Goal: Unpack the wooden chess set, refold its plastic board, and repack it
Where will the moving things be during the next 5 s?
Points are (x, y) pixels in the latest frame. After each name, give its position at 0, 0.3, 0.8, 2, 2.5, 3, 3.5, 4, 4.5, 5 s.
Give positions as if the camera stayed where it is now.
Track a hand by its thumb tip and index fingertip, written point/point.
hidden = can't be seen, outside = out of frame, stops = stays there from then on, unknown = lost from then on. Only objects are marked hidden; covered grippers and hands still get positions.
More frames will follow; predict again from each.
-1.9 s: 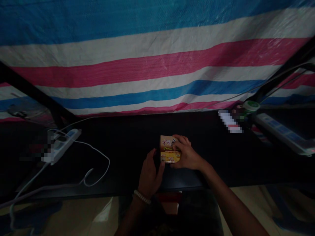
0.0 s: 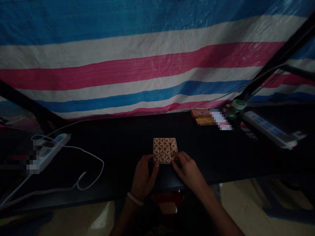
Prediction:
round wooden piece, red character: (175, 157) (190, 142) (193, 133) stops
round wooden piece, red character: hidden hidden (174, 151) (196, 136) stops
round wooden piece, red character: hidden hidden hidden hidden (170, 141) (186, 138) (183, 136) stops
round wooden piece, red character: hidden hidden hidden hidden hidden hidden (168, 159) (190, 143) (189, 138) (189, 138)
round wooden piece, red character: hidden hidden hidden hidden hidden hidden hidden hidden (164, 154) (185, 143)
right hand: (174, 160)/(172, 159) (190, 143)/(189, 143) (173, 155)/(172, 154) (190, 141)/(189, 140) (172, 143)/(169, 142) (189, 140)/(186, 138) (169, 160)/(168, 156) (190, 144)/(189, 142) (168, 155)/(166, 153) (188, 145)/(186, 140)

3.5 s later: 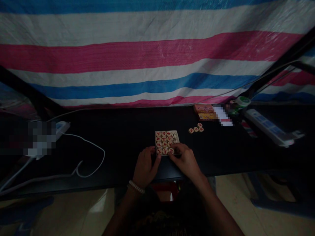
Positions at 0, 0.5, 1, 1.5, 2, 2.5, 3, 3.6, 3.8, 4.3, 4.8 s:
round wooden piece, red character: (171, 151) (192, 136) (193, 131) stops
round wooden piece, red character: hidden hidden (172, 144) (190, 135) (197, 135) stops
round wooden piece, red character: hidden hidden hidden hidden (178, 139) (189, 133) stops
round wooden piece, red character: hidden hidden hidden hidden hidden (168, 134) (184, 131) (186, 128) stops
right hand: (170, 152)/(169, 149) (191, 138)/(190, 136) (169, 147)/(167, 146) (189, 139)/(187, 134) (176, 138)/(176, 138) (169, 136)/(167, 135) (185, 132)/(183, 131) (164, 151)/(163, 147) (169, 149)/(168, 148) (187, 140)/(186, 136) (179, 142)/(178, 141)

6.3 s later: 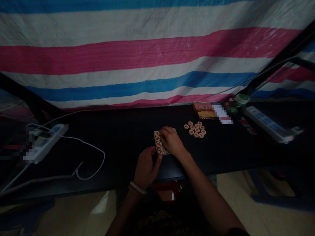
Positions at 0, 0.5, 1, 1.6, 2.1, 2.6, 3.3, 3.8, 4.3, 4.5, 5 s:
round wooden piece, red character: (162, 134) (185, 131) stops
right hand: (161, 136)/(157, 135) (186, 130)/(185, 131) (162, 136)/(153, 135) (164, 137)/(154, 134) (190, 141)/(189, 137) (160, 152)/(159, 147) (191, 141)/(189, 138) (160, 149)/(155, 148) (192, 137)/(190, 135) (169, 143)/(166, 137) (180, 141)/(178, 139)

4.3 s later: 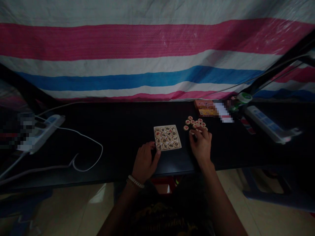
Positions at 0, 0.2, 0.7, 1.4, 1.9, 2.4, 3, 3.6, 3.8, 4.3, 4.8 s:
bunch of red-character wooden pieces: hidden hidden hidden (191, 125) (185, 115) (187, 109) stops
round wooden piece, black character: hidden hidden hidden hidden hidden hidden (176, 131) (186, 134) (195, 133) (202, 131) (202, 131)
round wooden piece, black character: hidden hidden hidden hidden hidden hidden hidden hidden hidden (175, 141) (198, 134)
left hand: (159, 151)/(156, 144) (159, 151)/(156, 144) (158, 151)/(156, 144) (159, 151)/(156, 144) (158, 151)/(156, 145) (159, 151)/(156, 145) (159, 152)/(159, 151) (160, 154)/(159, 154) stops
right hand: (192, 134)/(190, 132) (168, 138)/(166, 132) (179, 137)/(178, 136) (181, 131)/(189, 118) (175, 117)/(181, 110) (179, 111)/(181, 106) (174, 137)/(171, 136) (184, 133)/(182, 133) (193, 133)/(191, 131) (173, 141)/(172, 140) (181, 143)/(178, 140)

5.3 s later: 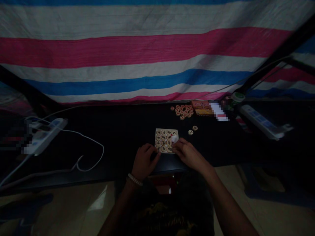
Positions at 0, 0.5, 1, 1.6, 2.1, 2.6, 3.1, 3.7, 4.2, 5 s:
round wooden piece, black character: (174, 147) (194, 137) (204, 136) stops
round wooden piece, black character: hidden hidden (173, 133) (189, 136) (196, 133) stops
right hand: (174, 150)/(171, 150) (196, 136)/(195, 134) (173, 136)/(171, 136) (189, 138)/(187, 138) (168, 145)/(167, 143) (189, 141)/(188, 140) (167, 139)/(165, 138) (172, 135)/(169, 134) (174, 133)/(173, 131) (167, 148)/(168, 147)

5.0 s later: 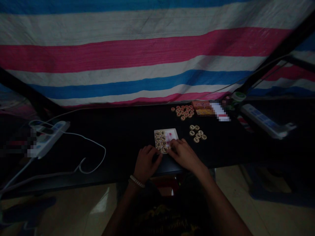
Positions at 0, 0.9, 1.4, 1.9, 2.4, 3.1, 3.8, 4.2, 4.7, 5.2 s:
right hand: (169, 149)/(170, 148) (163, 150)/(161, 146) (164, 149)/(164, 145) (194, 138)/(192, 136) (164, 145)/(160, 143) (169, 141)/(167, 137) (181, 131)/(180, 131) (164, 137)/(159, 134) (172, 135)/(171, 134) (161, 150)/(158, 147)

